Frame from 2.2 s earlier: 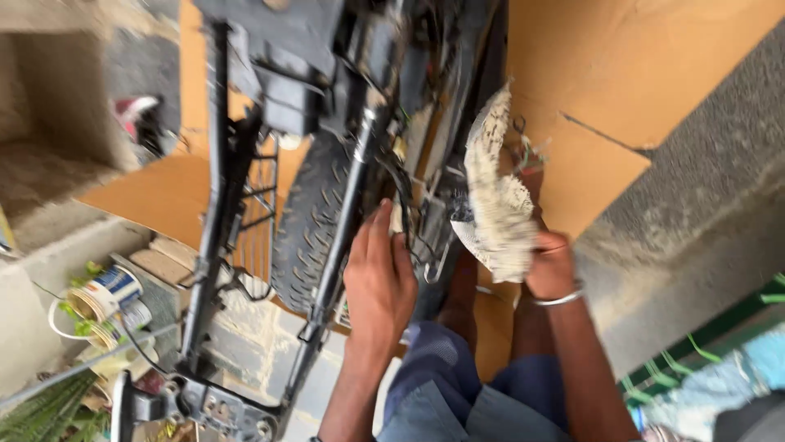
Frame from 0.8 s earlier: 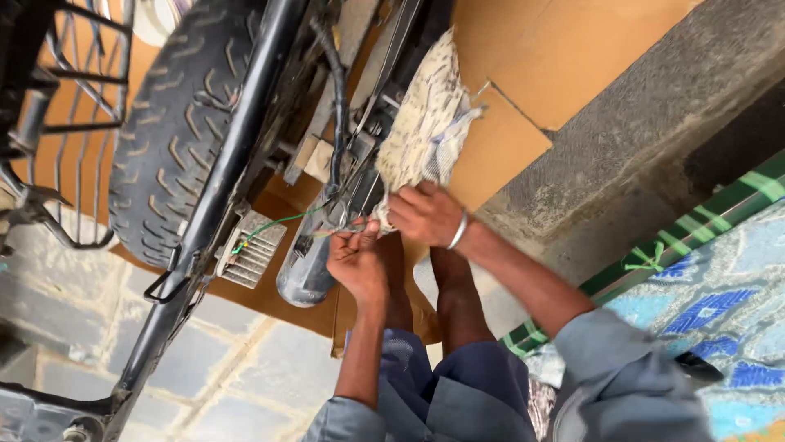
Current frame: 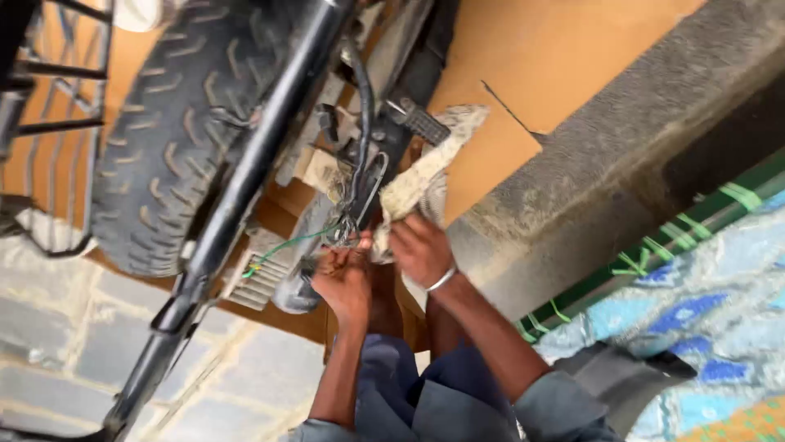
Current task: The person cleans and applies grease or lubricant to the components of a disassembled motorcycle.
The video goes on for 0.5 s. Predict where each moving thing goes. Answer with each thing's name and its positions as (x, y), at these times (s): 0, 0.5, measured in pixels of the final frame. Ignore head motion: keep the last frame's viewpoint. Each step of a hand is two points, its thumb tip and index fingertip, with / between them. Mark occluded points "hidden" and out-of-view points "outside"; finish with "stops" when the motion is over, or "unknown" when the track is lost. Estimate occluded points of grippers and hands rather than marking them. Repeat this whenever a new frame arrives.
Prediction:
white patterned cloth: (423, 172) (457, 173)
right hand: (399, 238)/(400, 234) (474, 202)/(473, 202)

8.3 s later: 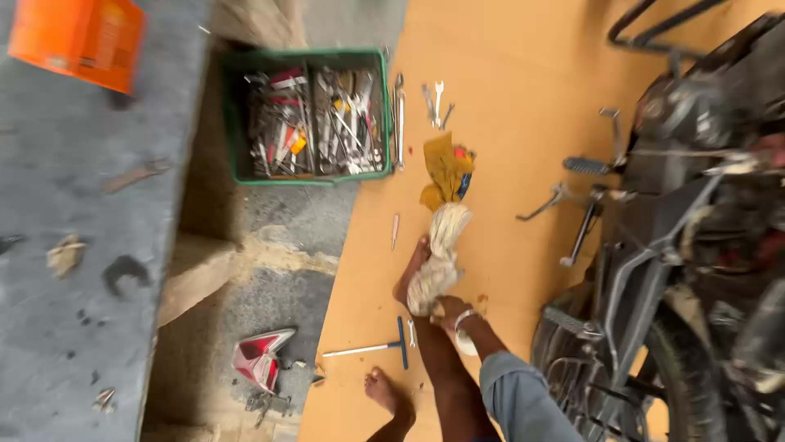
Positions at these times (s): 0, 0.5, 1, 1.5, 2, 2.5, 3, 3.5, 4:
white patterned cloth: (438, 260) (436, 191) stops
mustard yellow rag: (446, 169) (467, 154) (465, 190) (467, 280) (477, 292) (472, 279) (494, 270) (496, 278) (499, 286)
right hand: (429, 320)/(434, 294) (459, 181)/(464, 183) (456, 256)/(462, 265) (434, 298)/(455, 292) (469, 311)/(476, 307) (464, 289)/(471, 287) (475, 282)/(486, 287) (481, 288)/(482, 289) (497, 295)/(498, 298)

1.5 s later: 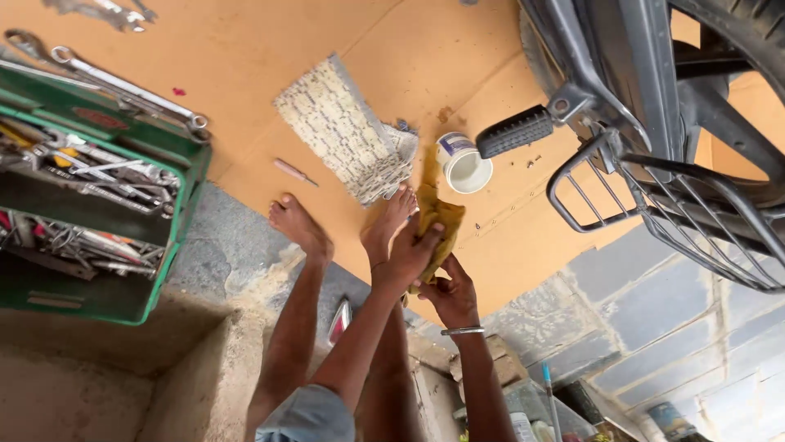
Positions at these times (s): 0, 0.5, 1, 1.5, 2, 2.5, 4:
mustard yellow rag: (437, 223) (487, 156) (477, 136) (484, 121) (494, 126) (504, 132) (500, 126)
left hand: (434, 221)/(434, 215) (499, 168)/(489, 163) (477, 149)/(474, 123) (490, 136)/(483, 133) (507, 140)/(506, 126) (479, 164)/(482, 151) (444, 239)/(444, 233)
right hand: (417, 284)/(438, 241) (495, 183)/(502, 167) (482, 145)/(489, 132) (483, 134)/(502, 124) (494, 138)/(497, 135) (516, 133)/(520, 133) (504, 128)/(504, 123)

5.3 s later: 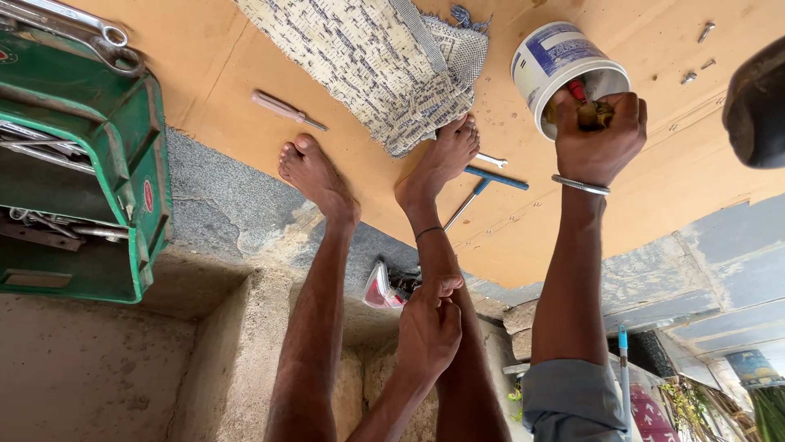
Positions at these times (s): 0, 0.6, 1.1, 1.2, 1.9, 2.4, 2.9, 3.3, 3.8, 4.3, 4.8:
mustard yellow rag: (586, 110) (576, 99) (597, 82) (595, 81) (572, 110) (580, 97) (574, 98) (571, 95) (568, 94) (564, 123) (566, 130)
right hand: (579, 92)/(600, 109) (580, 108)/(576, 90) (593, 77)/(593, 88) (593, 72)/(593, 84) (570, 114)/(582, 105) (586, 113)/(592, 97) (588, 105)/(577, 93) (578, 86)/(574, 100) (583, 77)/(591, 105) (614, 95)/(587, 119) (560, 141)/(572, 119)

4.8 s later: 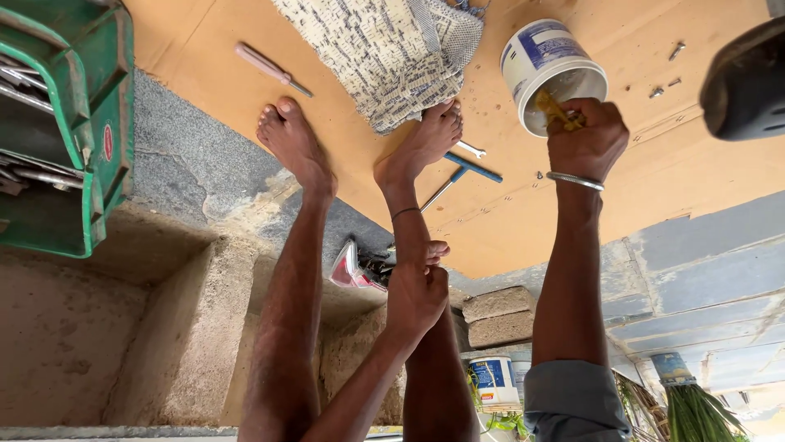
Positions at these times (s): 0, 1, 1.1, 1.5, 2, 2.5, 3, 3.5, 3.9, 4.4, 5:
mustard yellow rag: (559, 113) (543, 116) (551, 115) (554, 107) (559, 121) (580, 103) (560, 105) (566, 71) (568, 94) (430, 185) (476, 198)
left hand: (433, 270)/(442, 248) (431, 270)/(441, 248) (431, 271)/(440, 248) (431, 273)/(442, 247) (428, 277)/(440, 252) (432, 280)/(442, 254) (434, 279)/(444, 256) (432, 278)/(446, 255) (427, 277)/(444, 256) (437, 227)/(403, 140) (466, 214)/(475, 146)
right hand: (552, 124)/(566, 102) (584, 85)/(577, 109) (592, 88)/(586, 111) (594, 90)/(586, 115) (534, 124)/(574, 96) (556, 100)/(577, 82) (590, 73)/(577, 101) (596, 53)/(582, 82) (614, 72)/(582, 85) (472, 181)/(449, 152) (513, 181)/(470, 144)

